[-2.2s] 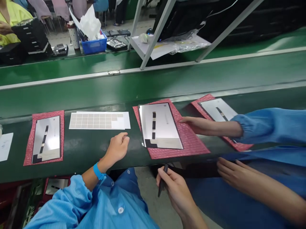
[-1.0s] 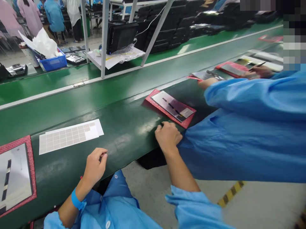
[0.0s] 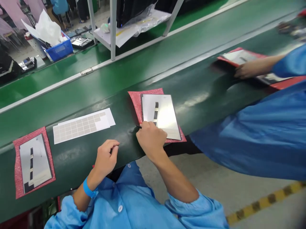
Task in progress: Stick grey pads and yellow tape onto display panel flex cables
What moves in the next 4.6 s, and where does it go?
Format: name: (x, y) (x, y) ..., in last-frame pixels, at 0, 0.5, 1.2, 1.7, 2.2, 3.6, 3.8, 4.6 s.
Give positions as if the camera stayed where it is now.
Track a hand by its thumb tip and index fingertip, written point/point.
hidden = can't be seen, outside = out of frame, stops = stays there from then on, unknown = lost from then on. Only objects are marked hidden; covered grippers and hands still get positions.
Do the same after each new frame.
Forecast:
black tweezers: (139, 128) (120, 135) (113, 111) (113, 112) (114, 112) (170, 121) stops
grey adhesive pad: hidden hidden (100, 124) (100, 124) (100, 124) (156, 133) stops
left hand: (116, 145)/(122, 145) (113, 150)/(115, 154) (101, 127)/(99, 122) (104, 128)/(101, 122) (104, 128)/(101, 122) (145, 136)/(147, 132) (145, 135)/(147, 130) (147, 135)/(149, 130)
right hand: (145, 128)/(144, 127) (119, 129)/(111, 138) (110, 111)/(111, 113) (109, 114)/(111, 114) (111, 114)/(111, 114) (160, 121)/(169, 122) (163, 122)/(170, 123) (164, 121)/(170, 123)

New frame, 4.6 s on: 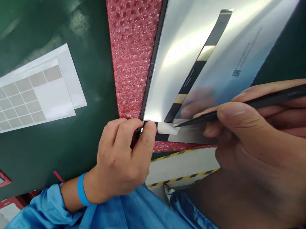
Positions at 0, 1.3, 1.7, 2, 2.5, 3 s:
black tweezers: (244, 107) hidden (272, 105) (270, 104) (265, 111) (247, 113)
grey adhesive pad: (168, 128) (168, 128) (170, 128) (167, 127) (153, 126) (153, 126)
left hand: (144, 135)/(154, 124) (147, 135)/(159, 123) (143, 136)/(158, 123) (142, 137)/(157, 124) (164, 155)/(156, 122) (155, 154)/(149, 127)

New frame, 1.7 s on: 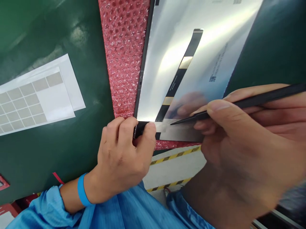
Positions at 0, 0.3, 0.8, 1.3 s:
black tweezers: (239, 105) (238, 105) (235, 110) (223, 112)
grey adhesive pad: (162, 127) (160, 127) (147, 126) (147, 126)
left hand: (138, 135)/(150, 123) (137, 136)/(149, 124) (158, 153)/(149, 122) (150, 152)/(143, 127)
right hand: (204, 104)/(218, 105) (199, 102)/(211, 104) (211, 104)/(221, 107) (210, 107)/(218, 109)

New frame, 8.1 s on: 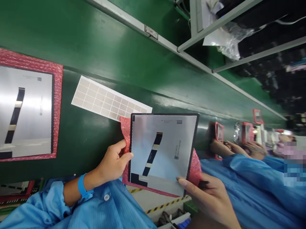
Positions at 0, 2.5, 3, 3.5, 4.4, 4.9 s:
black tweezers: (203, 185) hidden (130, 128) (155, 125) (151, 102) (155, 102)
display panel on pink bubble wrap: (162, 153) hidden hidden (193, 121) stops
left hand: (134, 154)/(140, 148) (131, 150)/(134, 141) (135, 190)/(129, 189) (142, 180)/(135, 177) unknown

